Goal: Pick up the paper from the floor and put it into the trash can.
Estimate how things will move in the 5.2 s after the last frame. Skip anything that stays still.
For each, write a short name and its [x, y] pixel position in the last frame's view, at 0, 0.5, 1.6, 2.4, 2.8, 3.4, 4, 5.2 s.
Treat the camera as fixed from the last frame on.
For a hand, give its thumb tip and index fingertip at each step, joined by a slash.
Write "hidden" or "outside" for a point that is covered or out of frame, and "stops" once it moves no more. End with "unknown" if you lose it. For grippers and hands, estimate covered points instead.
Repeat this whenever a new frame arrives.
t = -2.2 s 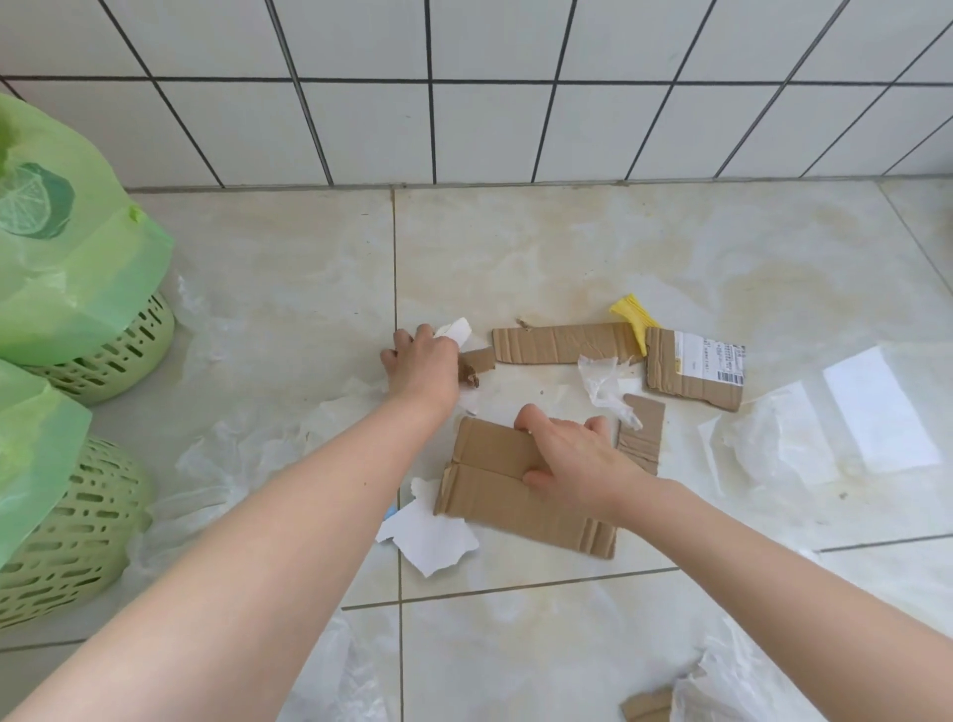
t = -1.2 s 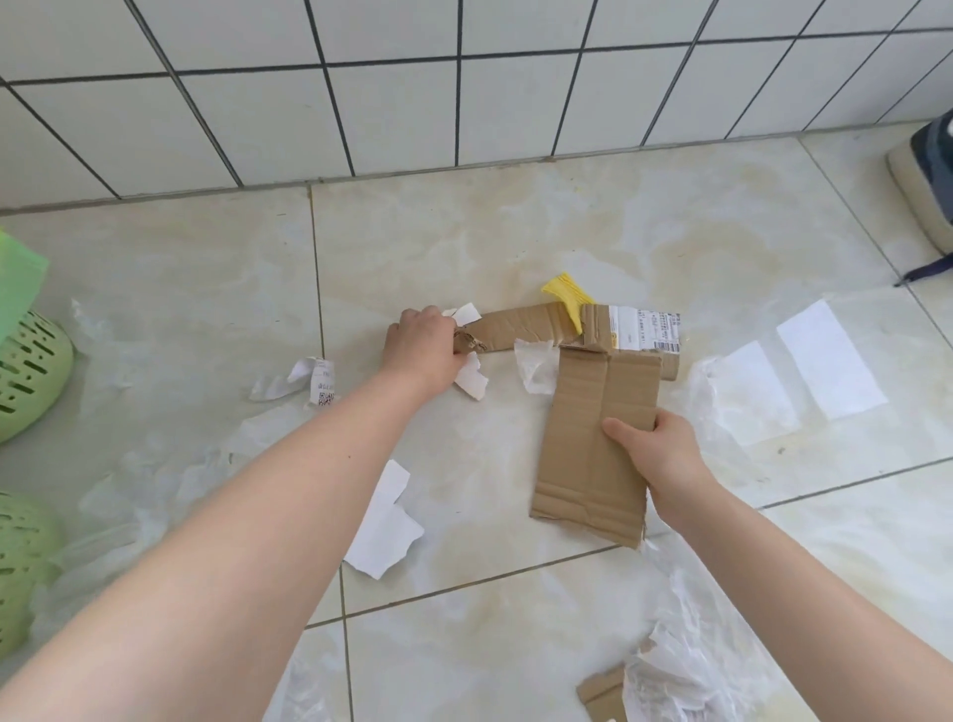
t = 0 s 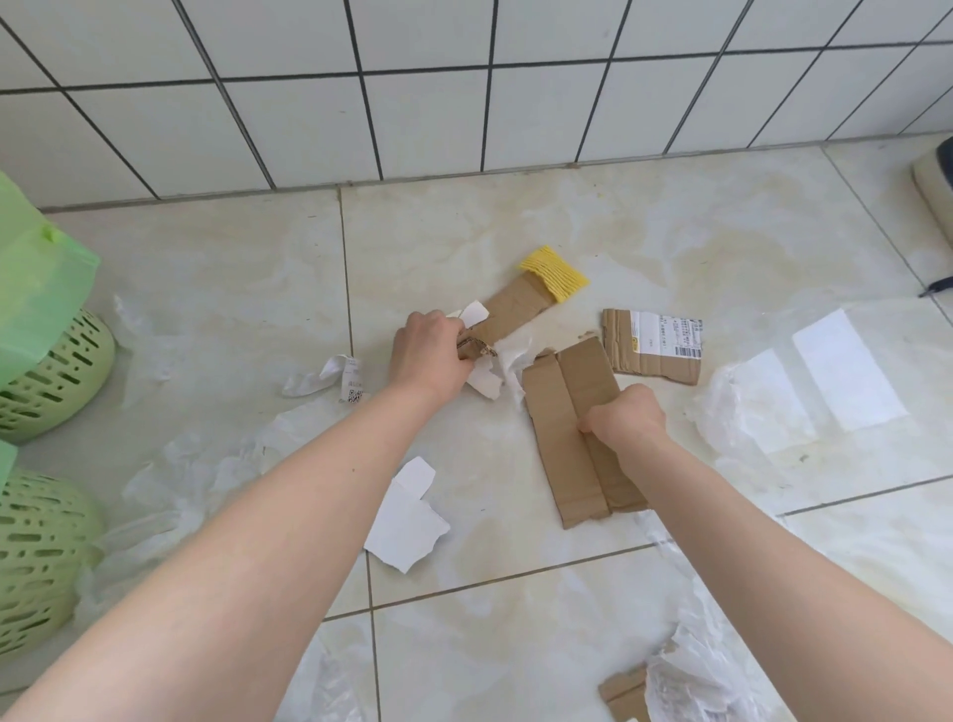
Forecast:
large creased cardboard piece: [582, 432] [599, 434] [614, 418] outside outside outside outside outside
bunch of cardboard and white paper scraps: [476, 347] [498, 343] [379, 345] hidden outside outside outside outside
narrow cardboard strip: [514, 305] [524, 302] [383, 279] hidden hidden outside outside outside
square yellow foam net: [554, 272] [561, 271] [445, 278] stops
left hand: [471, 352]/[456, 354] [485, 347]/[473, 340] [388, 375]/[369, 370] outside outside outside outside outside
right hand: [591, 417]/[605, 412] [605, 418]/[608, 414] [629, 385]/[623, 383] outside outside outside outside outside

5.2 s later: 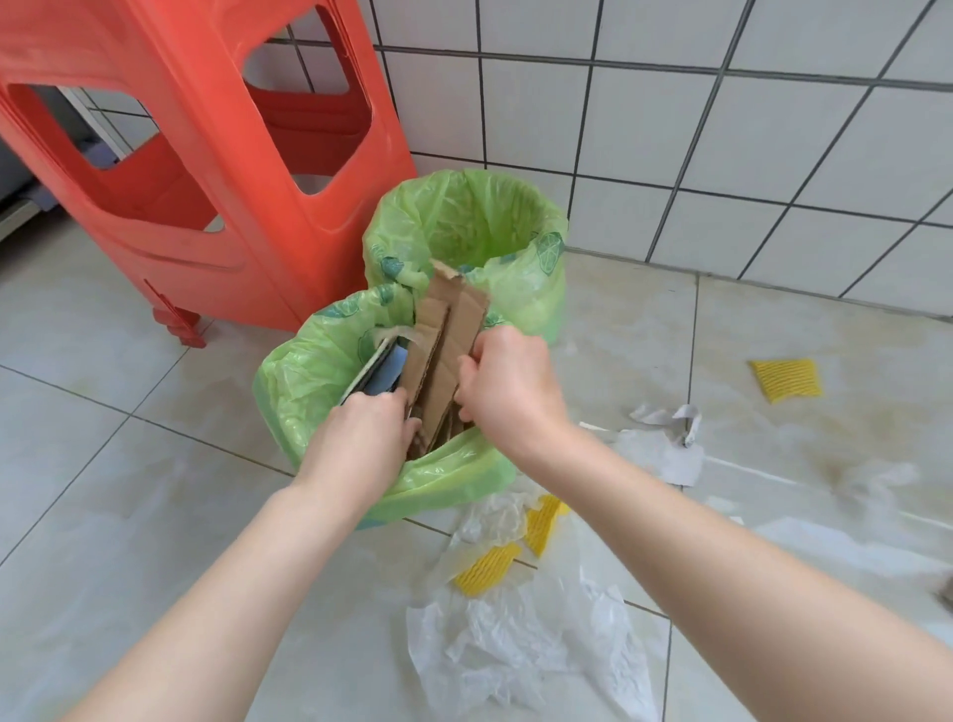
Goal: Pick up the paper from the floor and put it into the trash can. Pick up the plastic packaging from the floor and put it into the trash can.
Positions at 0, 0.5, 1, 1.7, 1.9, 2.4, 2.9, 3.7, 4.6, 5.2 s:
bunch of cardboard and white paper scraps: [408, 372] [417, 326] [415, 377] stops
narrow cardboard strip: [427, 330] [433, 305] [413, 343] stops
white and blue carton piece: [712, 561] [712, 561] [712, 561] [712, 561] [718, 546] [734, 613] [730, 542] [733, 577] [718, 577] [727, 483]
long folded cardboard piece: outside outside outside outside outside outside outside outside [903, 673] outside
small cardboard rectangle: outside outside outside outside outside outside outside [944, 613] [874, 592] hidden
torn white paper piece: [658, 456] [658, 456] [658, 456] [658, 456] [658, 456] [658, 456] [658, 456] [713, 531] [684, 613] [684, 501]
left hand: [411, 413]/[396, 414] [438, 370]/[441, 341] [686, 628]/[698, 605] [722, 685]/[753, 657] [728, 635]/[753, 575] [696, 664]/[736, 636] [719, 551]/[704, 560] [732, 578]/[709, 561] [705, 559]/[694, 547] [724, 477]/[722, 466]
right hand: [468, 356]/[474, 381] [501, 375]/[504, 367] [819, 686]/[797, 651] outside outside outside outside [929, 682]/[934, 706] [926, 650]/[930, 608] outside

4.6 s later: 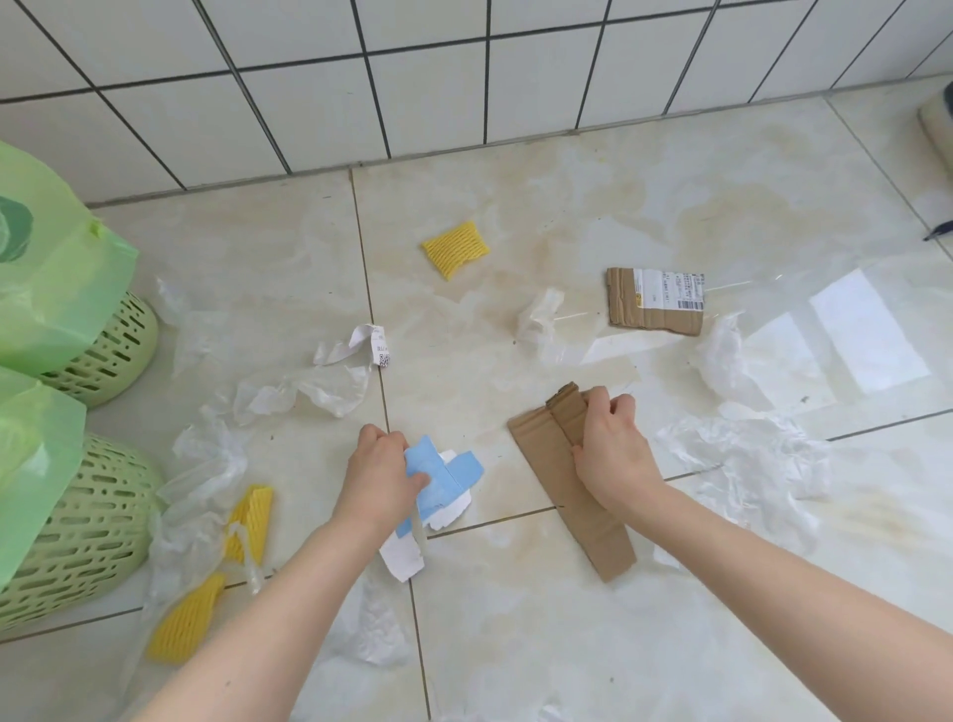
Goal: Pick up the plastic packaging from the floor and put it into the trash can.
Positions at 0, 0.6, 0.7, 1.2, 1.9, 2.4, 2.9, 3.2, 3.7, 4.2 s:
white and blue carton piece: [438, 476] [407, 387] [392, 346] [381, 363] [452, 365] [410, 436] [277, 546] [124, 601] outside outside
long folded cardboard piece: [575, 479] [600, 392] [621, 351] [611, 416] [635, 426] [607, 445] [504, 538] [394, 586] outside outside
cardboard piece with shipping label: [655, 299] [655, 299] [655, 299] [637, 329] [602, 363] [539, 413] [444, 462] [328, 503] outside outside
torn white paper piece: [417, 529] [376, 427] [368, 390] [344, 398] [421, 408] [404, 493] [296, 617] [130, 687] outside outside
crumpled printed paper slip: [357, 345] [357, 345] [361, 344] [379, 338] hidden hidden hidden hidden outside hidden
left hand: [422, 467]/[404, 463] [396, 385]/[393, 375] [378, 348]/[375, 348] [354, 348]/[354, 348] [437, 358]/[438, 355] [397, 438]/[390, 433] [261, 557]/[234, 534] [94, 629]/[63, 615] unknown
right hand: [595, 444]/[592, 408] [616, 363]/[610, 350] [639, 325]/[634, 316] [613, 380]/[614, 370] [610, 403]/[617, 366] [591, 420]/[578, 395] [518, 486]/[515, 488] [404, 523]/[411, 512] outside outside

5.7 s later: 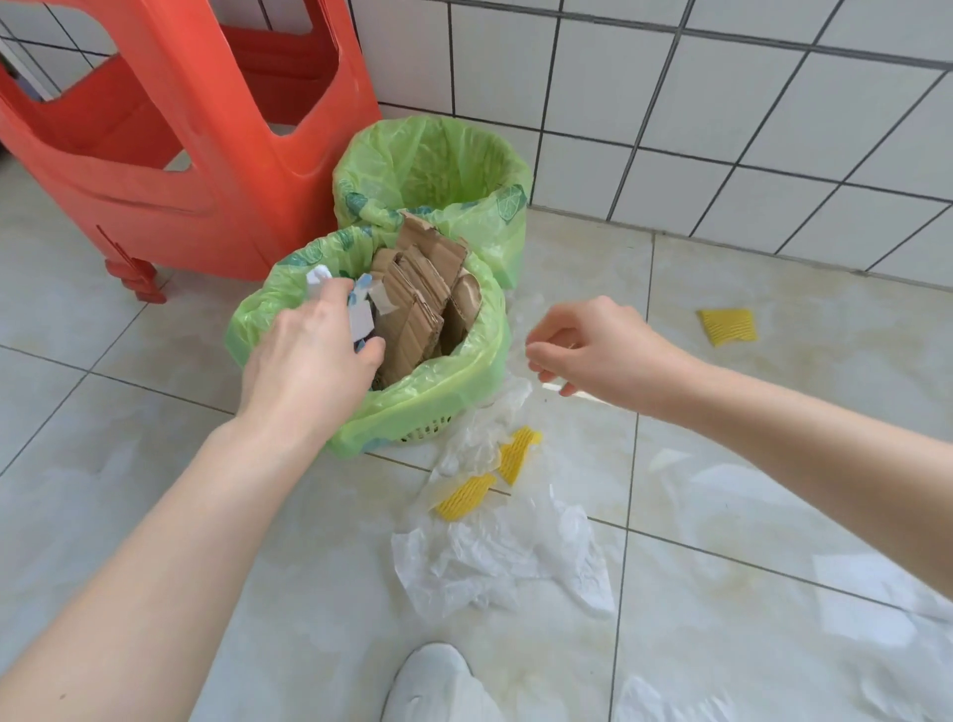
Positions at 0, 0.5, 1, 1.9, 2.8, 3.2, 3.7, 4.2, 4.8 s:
white and blue carton piece: [360, 305] [335, 332] stops
torn white paper piece: [345, 313] [320, 333] stops
thin clear plastic wrapper: [670, 704] [670, 704] outside outside [594, 608] [557, 573] [516, 535] [529, 539] [642, 571]
yellow foam net sleeve: hidden outside outside outside [765, 701] [856, 625] [862, 643] [900, 657] outside
crumpled white plastic bag: [908, 662] [908, 662] [908, 662] [908, 662] [908, 662] [908, 662] [908, 662] outside outside
large translucent plastic sheet: [503, 551] [503, 551] [503, 551] [503, 551] [503, 551] [456, 536] [441, 528] [418, 524] [427, 507]
left hand: [375, 333]/[344, 278] [517, 463]/[534, 422] [546, 647]/[575, 595] outside/[663, 704] [569, 605]/[608, 601] [535, 562]/[510, 483] [525, 534]/[527, 530] [546, 568]/[522, 522] [644, 576]/[646, 567]
right hand: [531, 347]/[529, 357] [683, 585]/[666, 571] outside/[706, 721] outside [771, 711]/[776, 711] [870, 691]/[861, 621] [883, 667]/[871, 652] outside/[906, 659] outside

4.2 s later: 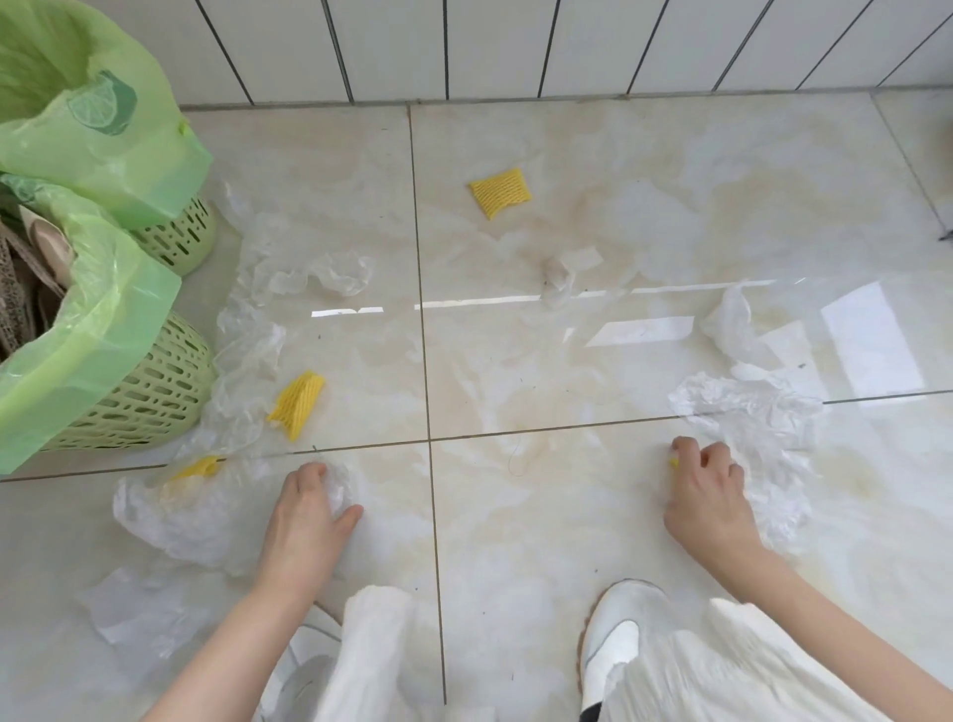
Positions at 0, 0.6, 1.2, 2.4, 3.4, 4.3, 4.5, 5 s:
thin clear plastic wrapper: [337, 488] [449, 478] [497, 426] [564, 306] [334, 174] outside outside outside
yellow foam net sleeve: [673, 462] [745, 461] [725, 455] [697, 421] hidden outside outside [38, 123]
crumpled white plastic bag: [756, 444] [754, 431] [753, 422] [745, 415] [457, 269] outside outside outside
small clear plastic scrap: [566, 274] [566, 274] [566, 274] hidden [302, 147] hidden hidden hidden
large translucent plastic sheet: [209, 521] [215, 497] stops
left hand: [354, 512]/[321, 475] [445, 481]/[444, 473] [487, 426]/[492, 422] [555, 306]/[557, 293] [350, 178]/[354, 174] outside outside [26, 150]/[10, 167]
right hand: [703, 507]/[685, 458] [721, 492]/[760, 472] [741, 482]/[725, 459] [727, 461]/[697, 421] [467, 230]/[470, 220] outside outside [34, 85]/[17, 60]

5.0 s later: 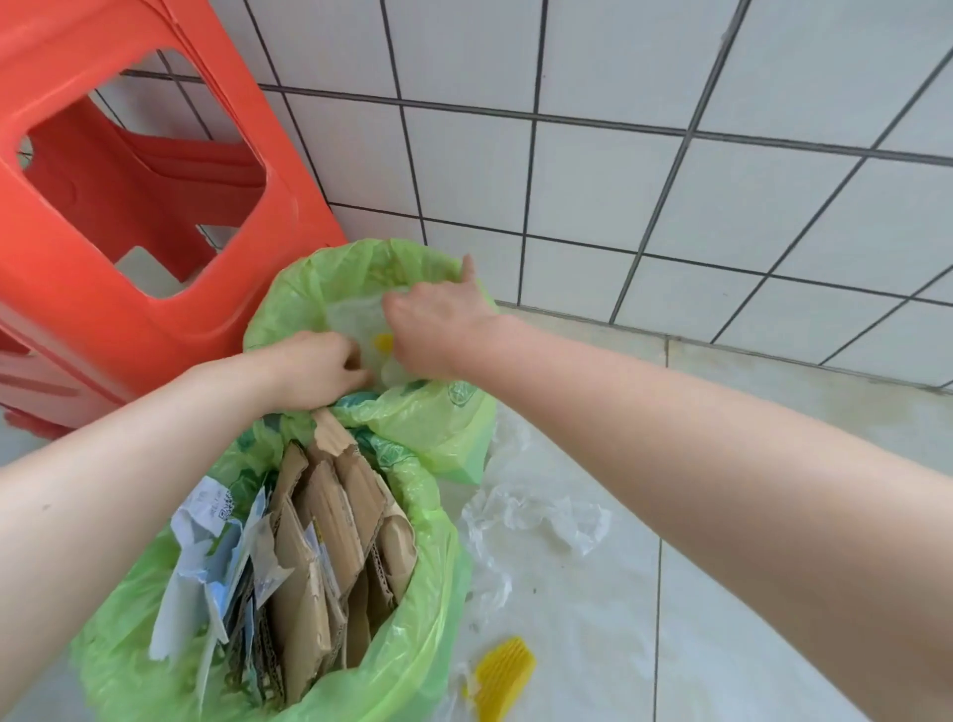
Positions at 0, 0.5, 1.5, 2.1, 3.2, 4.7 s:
square yellow foam net: [765, 472] [765, 472] [765, 472] [776, 470] [750, 478] [501, 586]
thin clear plastic wrapper: [354, 335] [408, 409] stops
crumpled white plastic bag: [365, 330] [457, 385] stops
left hand: [373, 375]/[353, 380] [424, 291]/[410, 310] outside [805, 534]/[819, 458] [777, 484]/[771, 472] [481, 646]/[487, 607]
right hand: [410, 335]/[400, 305] [621, 353]/[601, 330] outside outside outside [558, 561]/[538, 521]

